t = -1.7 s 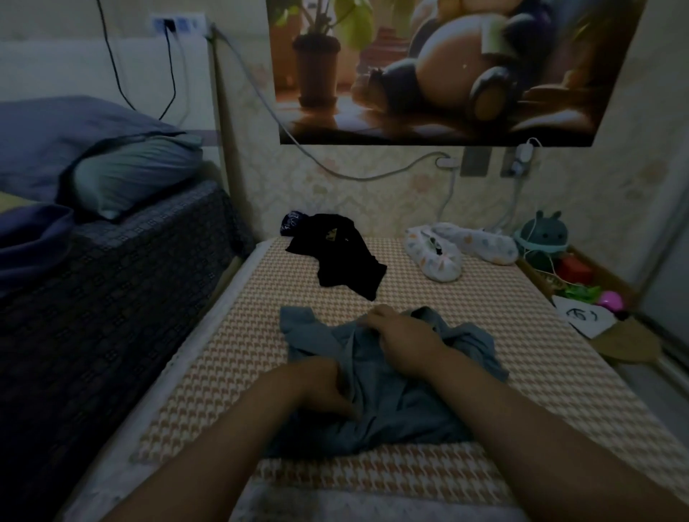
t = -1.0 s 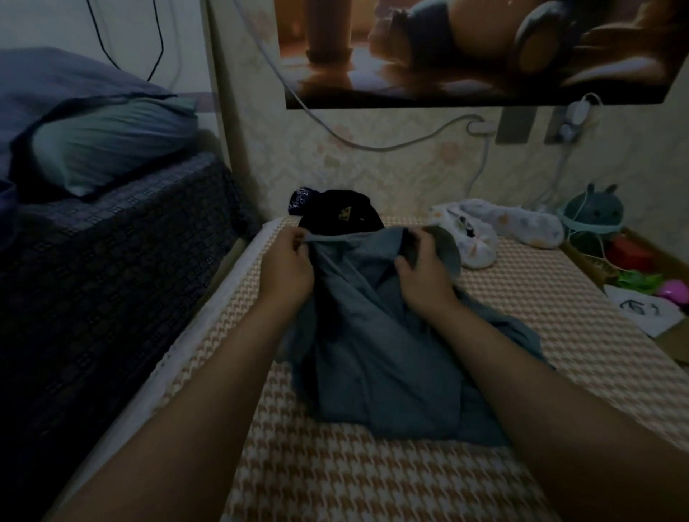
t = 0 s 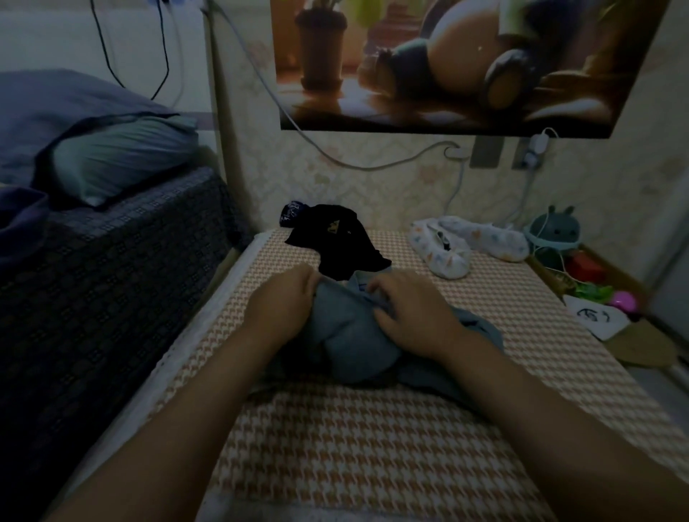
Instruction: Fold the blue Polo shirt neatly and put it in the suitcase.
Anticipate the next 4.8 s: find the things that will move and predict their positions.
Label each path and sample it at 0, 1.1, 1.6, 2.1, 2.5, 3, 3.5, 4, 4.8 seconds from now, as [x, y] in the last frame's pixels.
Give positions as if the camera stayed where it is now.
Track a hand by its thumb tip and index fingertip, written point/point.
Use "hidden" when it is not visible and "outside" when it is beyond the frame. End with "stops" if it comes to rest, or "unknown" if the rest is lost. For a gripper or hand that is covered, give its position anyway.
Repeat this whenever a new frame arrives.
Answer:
blue polo shirt: [361, 339] [357, 311] [374, 330] [365, 324] [366, 418] [386, 402] [372, 388] [389, 383] [383, 377]
left hand: [309, 276]/[298, 304] [299, 265]/[301, 281] [350, 363]/[348, 344] [289, 317]/[314, 316] [330, 405]/[336, 415] [396, 329]/[393, 330] [474, 344]/[473, 314] [465, 344]/[454, 349] [464, 293]/[475, 293]
right hand: [373, 308]/[374, 296] [405, 299]/[405, 311] [412, 360]/[384, 313] [419, 294]/[404, 299] [440, 386]/[426, 415] [471, 331]/[466, 325] [504, 333]/[512, 332] [507, 309]/[512, 322] [545, 314]/[542, 308]

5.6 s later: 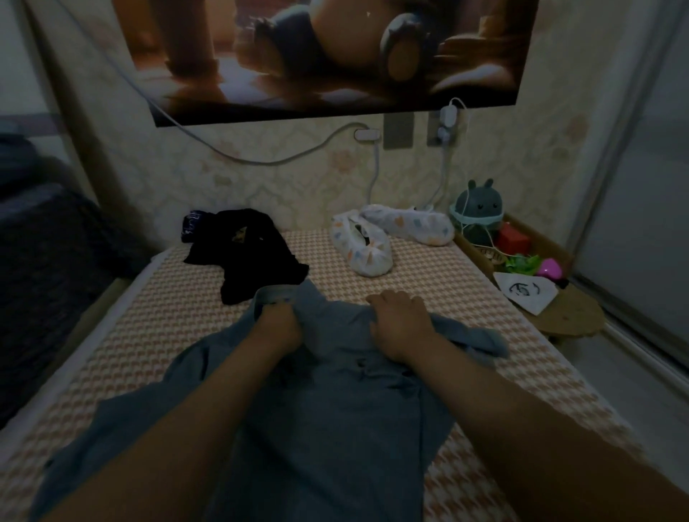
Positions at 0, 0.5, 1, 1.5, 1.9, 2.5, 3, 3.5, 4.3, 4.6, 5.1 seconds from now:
blue polo shirt: [312, 409] [327, 398] [255, 420] [229, 410] [242, 409] [289, 374] [304, 385] [306, 381] [308, 380] [305, 385] [275, 420]
left hand: [289, 319]/[283, 310] [316, 283]/[308, 268] [195, 356]/[178, 365] [109, 297]/[111, 285] [143, 336]/[142, 334] [217, 274]/[212, 278] [299, 288]/[308, 281] [283, 290]/[289, 286] [295, 286]/[299, 267] [287, 306]/[284, 293] [199, 369]/[192, 368]
right hand: [371, 320]/[369, 300] [346, 293]/[341, 270] [237, 307]/[254, 309] [244, 270]/[253, 276] [247, 281]/[245, 268] [325, 253]/[333, 257] [367, 299]/[380, 314] [319, 291]/[310, 283] [333, 264]/[328, 261] [304, 296]/[303, 291] [261, 354]/[260, 349]

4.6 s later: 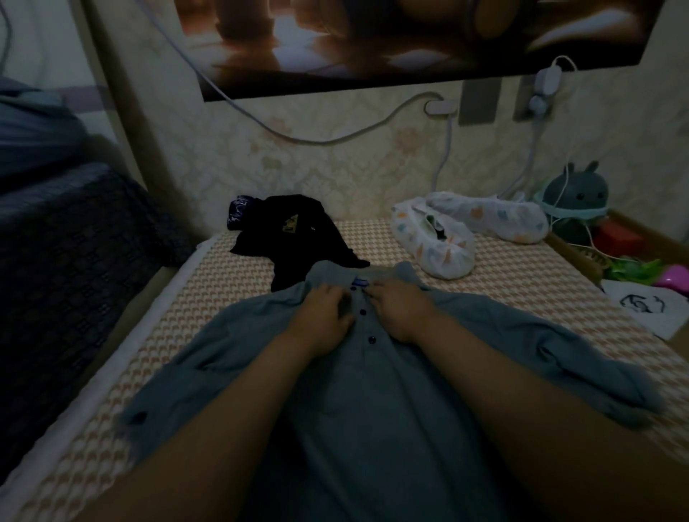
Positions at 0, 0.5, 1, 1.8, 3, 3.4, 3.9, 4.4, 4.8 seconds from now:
blue polo shirt: [371, 409] [351, 473] outside outside outside outside [371, 453] [357, 396] [350, 404]
left hand: [351, 311]/[347, 296] [255, 396]/[247, 392] outside/[118, 473] outside outside outside [277, 390]/[268, 364] outside/[364, 446] [262, 474]/[288, 467]
right hand: [369, 300]/[366, 293] [334, 384]/[328, 372] outside/[244, 487] outside outside outside [512, 346]/[499, 352] [398, 480]/[380, 420] [426, 493]/[438, 501]

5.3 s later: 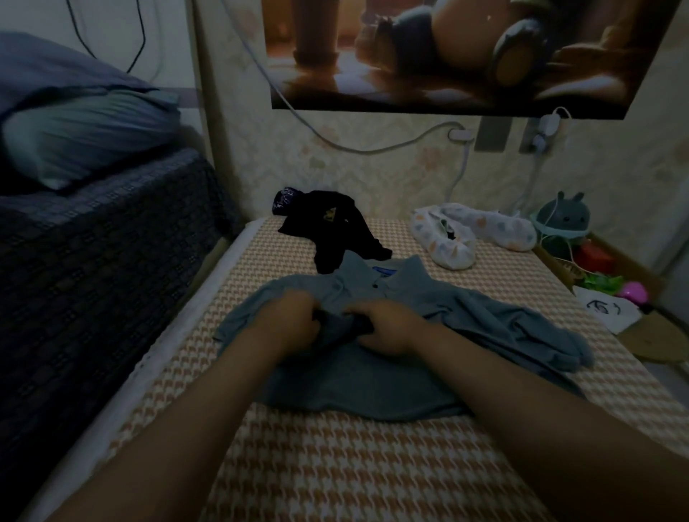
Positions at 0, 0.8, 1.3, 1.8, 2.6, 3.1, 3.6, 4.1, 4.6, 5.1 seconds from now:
blue polo shirt: [382, 344] [401, 342] [393, 338] [355, 384] [351, 377] [369, 373] [364, 365] [382, 365] [371, 366] [383, 367]
left hand: [312, 314]/[309, 316] [275, 331]/[252, 308] [221, 347]/[219, 335] [247, 314]/[247, 308] [234, 281]/[236, 288] [366, 301]/[368, 293] [433, 318]/[427, 296] [389, 286]/[376, 279] [333, 288]/[322, 279] [279, 285]/[276, 284]
right hand: [357, 334]/[346, 314] [315, 331]/[317, 323] [341, 398]/[314, 369] [336, 321]/[323, 320] [356, 291]/[353, 283] [417, 350]/[414, 321] [507, 278]/[509, 264] [493, 303]/[485, 287] [424, 296]/[413, 282] [345, 318]/[345, 296]

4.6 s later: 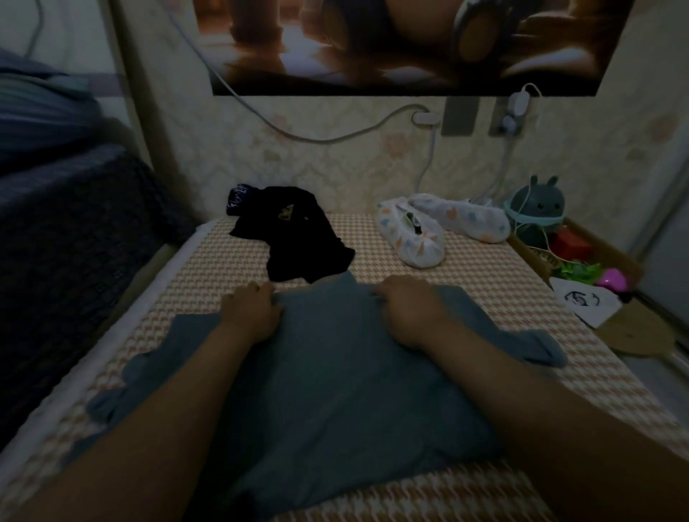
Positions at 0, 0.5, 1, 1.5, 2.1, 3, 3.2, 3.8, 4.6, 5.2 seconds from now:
blue polo shirt: [328, 387] [340, 389] [334, 389] [316, 391] [306, 417] [336, 432] [341, 429] [334, 422] [312, 411] [367, 385]
left hand: [282, 299]/[271, 288] [216, 300]/[212, 300] [284, 398]/[281, 353] [398, 475]/[383, 407] [457, 484]/[444, 493] [46, 501]/outside [118, 516]/outside [225, 517]/[236, 451] [493, 360]/[486, 362] [510, 308]/[512, 316]
right hand: [383, 303]/[372, 288] [293, 335]/[295, 307] [277, 413]/[291, 355] [503, 396]/[515, 365] [501, 405]/[477, 364] outside/[203, 477] outside/[217, 491] [304, 476]/[304, 415] [551, 348]/[548, 340] [544, 305]/[559, 329]

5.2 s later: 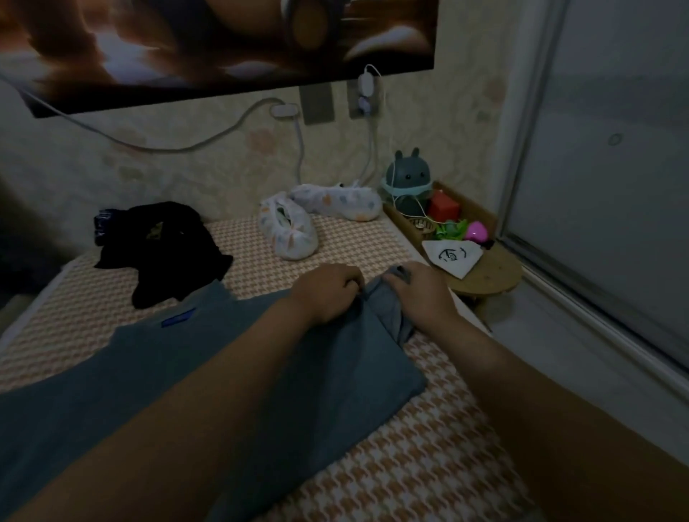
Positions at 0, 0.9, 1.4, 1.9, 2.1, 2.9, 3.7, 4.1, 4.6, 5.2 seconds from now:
blue polo shirt: [221, 393] [233, 378] [215, 404] [118, 472] [113, 465] [31, 502] [50, 502] [106, 473] [110, 465] [212, 437]
left hand: [355, 283]/[361, 290] [381, 293]/[397, 264] [264, 278]/[278, 274] [75, 431]/[99, 427] [101, 415]/[85, 428] [128, 512]/[124, 506] [125, 435]/[142, 427] [191, 438]/[188, 393] [233, 427]/[262, 413] [234, 357]/[256, 357]
right hand: [384, 274]/[400, 292] [398, 291]/[418, 300] [324, 306]/[336, 304] [149, 401]/[142, 400] [188, 414]/[186, 400] outside/[162, 437] [177, 450]/[184, 431] [216, 336]/[208, 333] [226, 313]/[218, 312] [270, 326]/[270, 315]

